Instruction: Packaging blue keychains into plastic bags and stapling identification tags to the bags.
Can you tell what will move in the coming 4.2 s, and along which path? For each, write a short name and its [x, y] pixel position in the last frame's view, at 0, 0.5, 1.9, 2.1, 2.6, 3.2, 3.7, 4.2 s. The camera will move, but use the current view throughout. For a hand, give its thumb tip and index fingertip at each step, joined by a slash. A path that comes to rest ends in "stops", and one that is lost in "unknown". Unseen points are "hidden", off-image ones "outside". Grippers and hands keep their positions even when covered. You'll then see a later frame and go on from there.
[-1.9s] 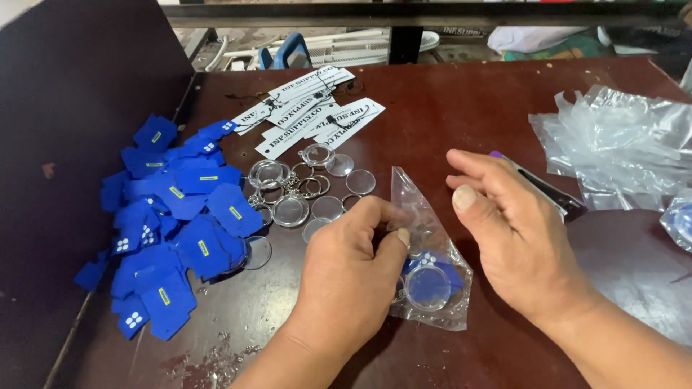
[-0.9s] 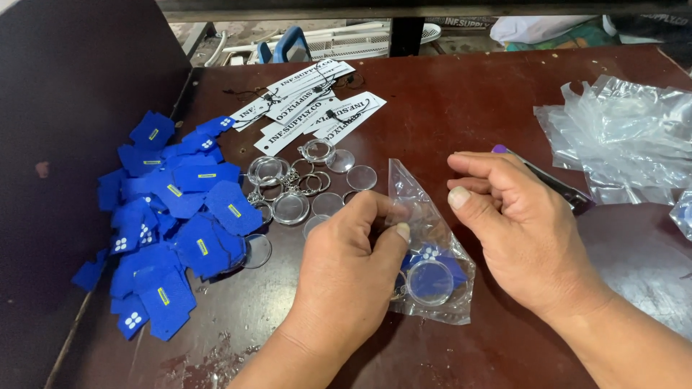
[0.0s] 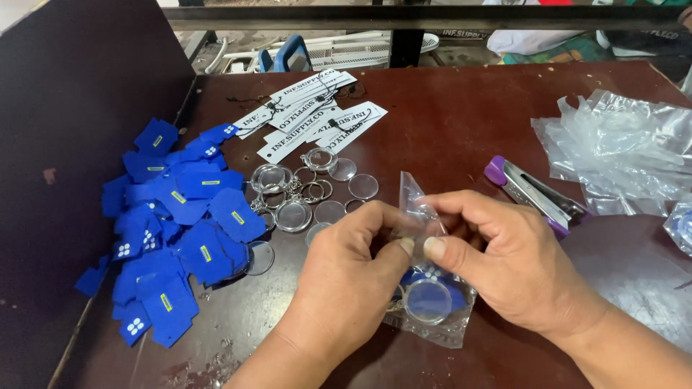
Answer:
left hand: [403, 245]/[422, 235] [404, 251]/[422, 242] [406, 243]/[421, 224] [410, 242]/[427, 226] [408, 247]/[425, 241] [411, 240]/[429, 228] [403, 246]/[433, 228] [418, 243]/[430, 231]
right hand: [427, 245]/[420, 206] [436, 237]/[429, 237] [442, 230]/[425, 228] [442, 229]/[437, 219] [438, 237]/[425, 235] [441, 231]/[430, 228] [443, 227]/[431, 223] [446, 233]/[436, 229]

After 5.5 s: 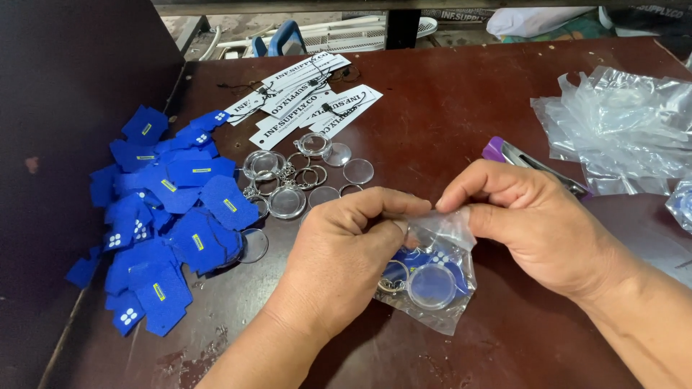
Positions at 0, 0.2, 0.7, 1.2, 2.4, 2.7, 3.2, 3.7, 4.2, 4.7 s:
clear plastic bag with blue keychain: [431, 270] [431, 271] [430, 269] [433, 267] [438, 265] [433, 249] [440, 257] [441, 253] [433, 257] [433, 251]
left hand: [396, 236]/[433, 209] [396, 236]/[431, 216] [395, 238]/[431, 219] [394, 236]/[430, 220] [419, 222]/[421, 221] [403, 213]/[407, 220] [411, 217]/[413, 225] [419, 208]/[414, 219] [412, 215]/[414, 220] [410, 212]/[412, 220]
right hand: [448, 216]/[441, 212] [449, 216]/[442, 213] [449, 215]/[441, 215] [470, 215]/[442, 218] [437, 230]/[427, 192] [433, 213]/[426, 213] [438, 211]/[436, 222] [435, 206]/[428, 209] [433, 215]/[426, 218] [437, 208]/[425, 207]

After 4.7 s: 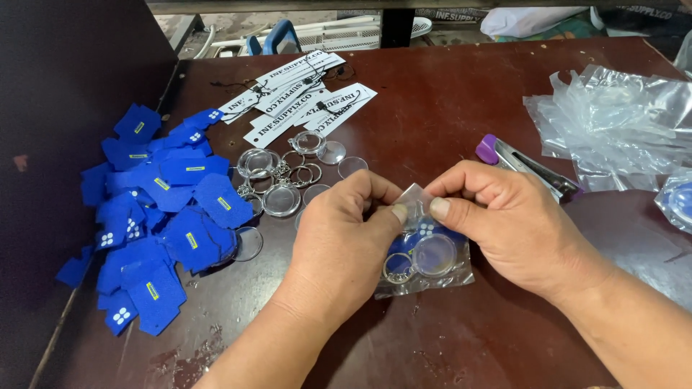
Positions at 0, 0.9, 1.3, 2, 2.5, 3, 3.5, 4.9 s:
left hand: [403, 209]/[405, 216] [401, 216]/[411, 208] [388, 220]/[419, 209] [413, 213]/[415, 214] [411, 212]/[408, 218] [415, 208]/[406, 222] [414, 210]/[408, 221] [409, 211]/[406, 222]
right hand: [430, 205]/[418, 204] [431, 207]/[418, 205] [440, 206]/[430, 201] [430, 213]/[424, 201] [418, 210]/[423, 222] [428, 206]/[429, 215] [424, 209]/[429, 220] [427, 214]/[425, 220]

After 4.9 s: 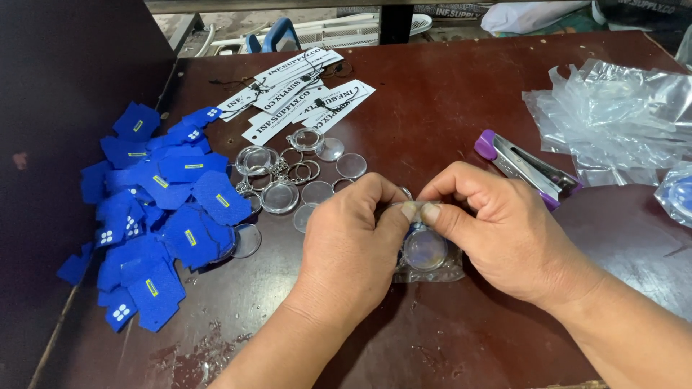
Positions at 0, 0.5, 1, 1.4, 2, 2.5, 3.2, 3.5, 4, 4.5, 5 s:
clear plastic bag with blue keychain: [426, 246] [423, 246] [427, 242] [427, 242] [427, 241] [428, 239] [430, 241] [428, 241] [430, 246] [434, 258] [437, 252]
purple and metal stapler: [526, 169] [526, 169] [526, 169] [509, 164] [513, 169] [563, 146] [499, 163] [487, 167] [472, 165] [458, 175] [444, 169]
left hand: [407, 207]/[404, 218] [406, 207]/[402, 217] [404, 206]/[404, 214] [403, 209]/[406, 214] [404, 207]/[406, 212] [403, 207]/[405, 213] [406, 208]/[403, 217] [411, 205]/[404, 214] [413, 209]/[408, 218] [423, 229]/[420, 235] [420, 221]/[419, 226]
right hand: [425, 210]/[423, 215] [424, 210]/[420, 214] [479, 175]/[477, 144] [484, 183]/[513, 132] [519, 175]/[513, 132] [574, 127]/[540, 129] [503, 136]/[497, 147] [490, 140]/[498, 160] [484, 129]/[475, 145] [450, 154]/[461, 149] [436, 168]/[431, 138]

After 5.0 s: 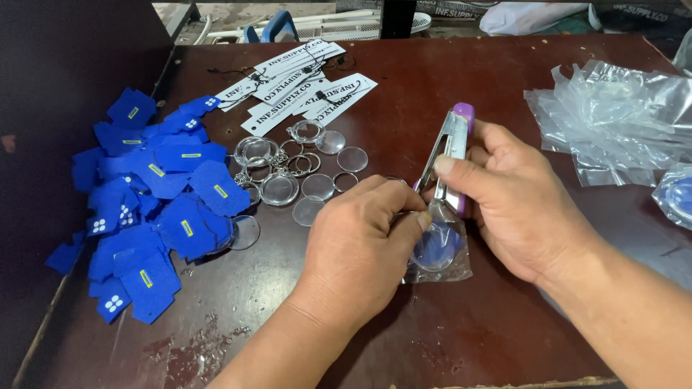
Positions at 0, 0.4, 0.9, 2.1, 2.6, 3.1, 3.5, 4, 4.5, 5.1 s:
clear plastic bag with blue keychain: [438, 247] [432, 255] [428, 245] [429, 258] [435, 266] [441, 260] [442, 255] [444, 259] [450, 251] [451, 237]
purple and metal stapler: [451, 162] [480, 161] [489, 168] [463, 180] [460, 183] [468, 175] [465, 170] [454, 168] [464, 160] [473, 151]
left hand: [422, 216]/[420, 222] [415, 210]/[407, 219] [403, 208]/[401, 215] [407, 215]/[400, 220] [424, 218]/[420, 221] [410, 218]/[420, 203] [424, 217]/[421, 223] [423, 222]/[427, 222] [423, 222]/[434, 219] [430, 232]/[434, 204]
right hand: [439, 163]/[434, 133] [465, 175]/[469, 136] [482, 162]/[481, 144] [448, 187]/[455, 175] [447, 173]/[451, 177] [460, 158]/[459, 175] [458, 145]/[463, 174] [451, 140]/[442, 166] [471, 113]/[444, 153] [482, 110]/[457, 143]

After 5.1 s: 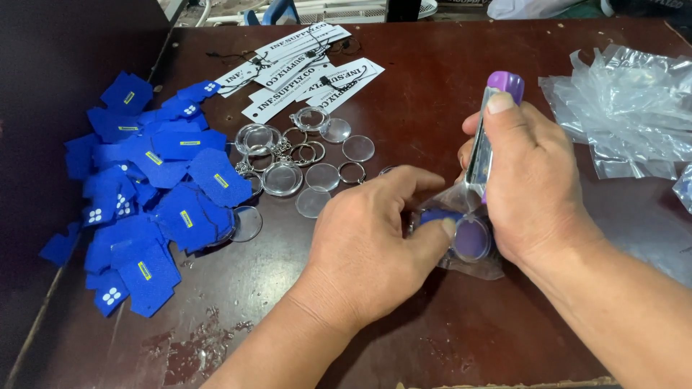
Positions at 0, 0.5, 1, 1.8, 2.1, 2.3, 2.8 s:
clear plastic bag with blue keychain: [463, 231] [464, 236] [466, 237] [441, 207] [430, 207] [431, 208] [444, 217]
purple and metal stapler: [487, 140] [482, 143] [480, 141] [514, 143] [479, 164] [472, 169] [486, 184]
left hand: [441, 226]/[445, 195] [435, 235]/[438, 219] [434, 233]/[440, 221] [402, 194]/[419, 199] [391, 190]/[404, 196] [390, 189]/[408, 184] [418, 200]/[421, 191]
right hand: [499, 96]/[470, 131] [490, 105]/[464, 138] [485, 102]/[466, 143] [521, 104]/[494, 105] [468, 164]/[479, 127] [485, 159]/[478, 133] [521, 187]/[515, 150]

